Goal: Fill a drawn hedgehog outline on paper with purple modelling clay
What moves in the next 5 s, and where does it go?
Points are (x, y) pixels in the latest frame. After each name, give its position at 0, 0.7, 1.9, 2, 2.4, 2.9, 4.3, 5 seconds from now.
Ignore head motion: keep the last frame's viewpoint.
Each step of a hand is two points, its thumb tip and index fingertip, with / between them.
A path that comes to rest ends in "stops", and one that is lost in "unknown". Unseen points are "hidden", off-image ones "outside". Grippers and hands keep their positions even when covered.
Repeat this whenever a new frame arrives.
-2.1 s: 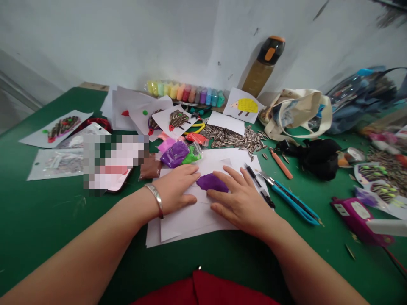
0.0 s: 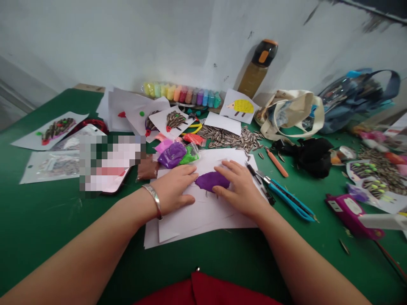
right hand: (215, 187)/(215, 169) (224, 189)/(222, 171) (231, 182)/(229, 167) (229, 183)/(226, 169) (230, 181)/(227, 168) (237, 189)/(234, 196) (235, 184)/(217, 172) (234, 185)/(215, 171)

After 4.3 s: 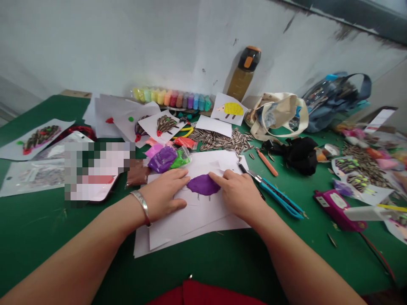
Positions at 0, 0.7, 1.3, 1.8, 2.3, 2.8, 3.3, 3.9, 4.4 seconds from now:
right hand: (227, 185)/(209, 175) (226, 187)/(207, 174) (223, 189)/(204, 173) (217, 188)/(200, 175) (207, 191)/(192, 182) (200, 193)/(188, 185) (204, 198)/(189, 189) (208, 201)/(192, 193) (214, 201)/(197, 194)

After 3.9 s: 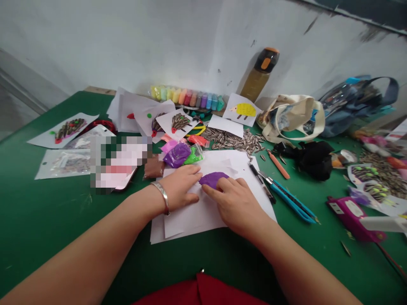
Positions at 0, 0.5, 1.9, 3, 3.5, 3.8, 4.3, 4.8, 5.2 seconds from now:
right hand: (219, 197)/(204, 188) (225, 197)/(209, 190) (230, 192)/(214, 179) (250, 176)/(234, 164) (241, 184)/(227, 175) (241, 188)/(225, 179) (224, 191)/(209, 180) (243, 184)/(226, 173) (243, 191)/(226, 183)

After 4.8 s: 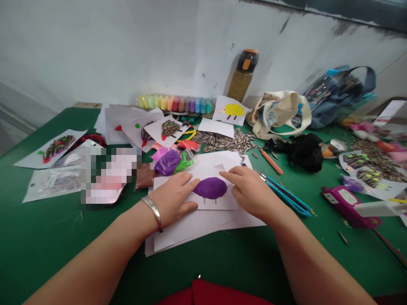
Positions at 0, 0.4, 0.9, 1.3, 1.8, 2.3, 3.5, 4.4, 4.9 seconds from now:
left hand: (195, 203)/(199, 181) (197, 205)/(201, 181) (199, 204)/(201, 181) (204, 204)/(204, 176) (204, 204)/(201, 178) (203, 204)/(202, 176) (205, 206)/(202, 176) (198, 203)/(199, 182) (199, 202)/(198, 183)
right hand: (236, 185)/(218, 175) (236, 192)/(220, 186) (232, 192)/(219, 185) (230, 188)/(218, 178) (227, 185)/(213, 174) (223, 186)/(207, 174) (233, 193)/(213, 180) (202, 206)/(202, 183) (197, 203)/(198, 184)

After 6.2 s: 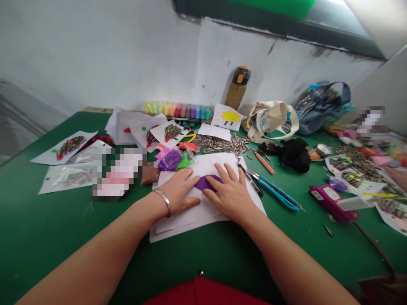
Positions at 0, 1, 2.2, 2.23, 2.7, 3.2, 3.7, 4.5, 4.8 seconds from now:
right hand: (205, 190)/(207, 178) (214, 183)/(213, 171) (212, 187)/(210, 175) (212, 187)/(210, 176) (209, 188)/(208, 177) (214, 185)/(213, 177) (214, 186)/(212, 178) (216, 196)/(209, 188) (216, 198)/(210, 193)

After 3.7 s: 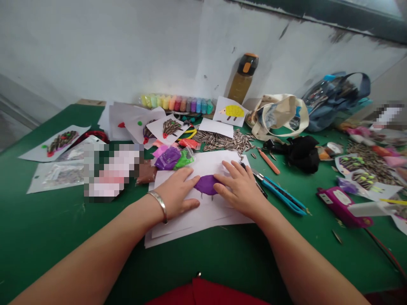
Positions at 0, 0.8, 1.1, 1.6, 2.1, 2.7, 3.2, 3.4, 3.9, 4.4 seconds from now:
right hand: (216, 187)/(213, 178) (217, 198)/(210, 189) (217, 200)/(211, 194) (219, 201)/(212, 194) (221, 207)/(211, 199) (225, 200)/(216, 192) (223, 202)/(216, 189) (220, 205)/(214, 192) (224, 203)/(218, 190) (221, 205)/(214, 186)

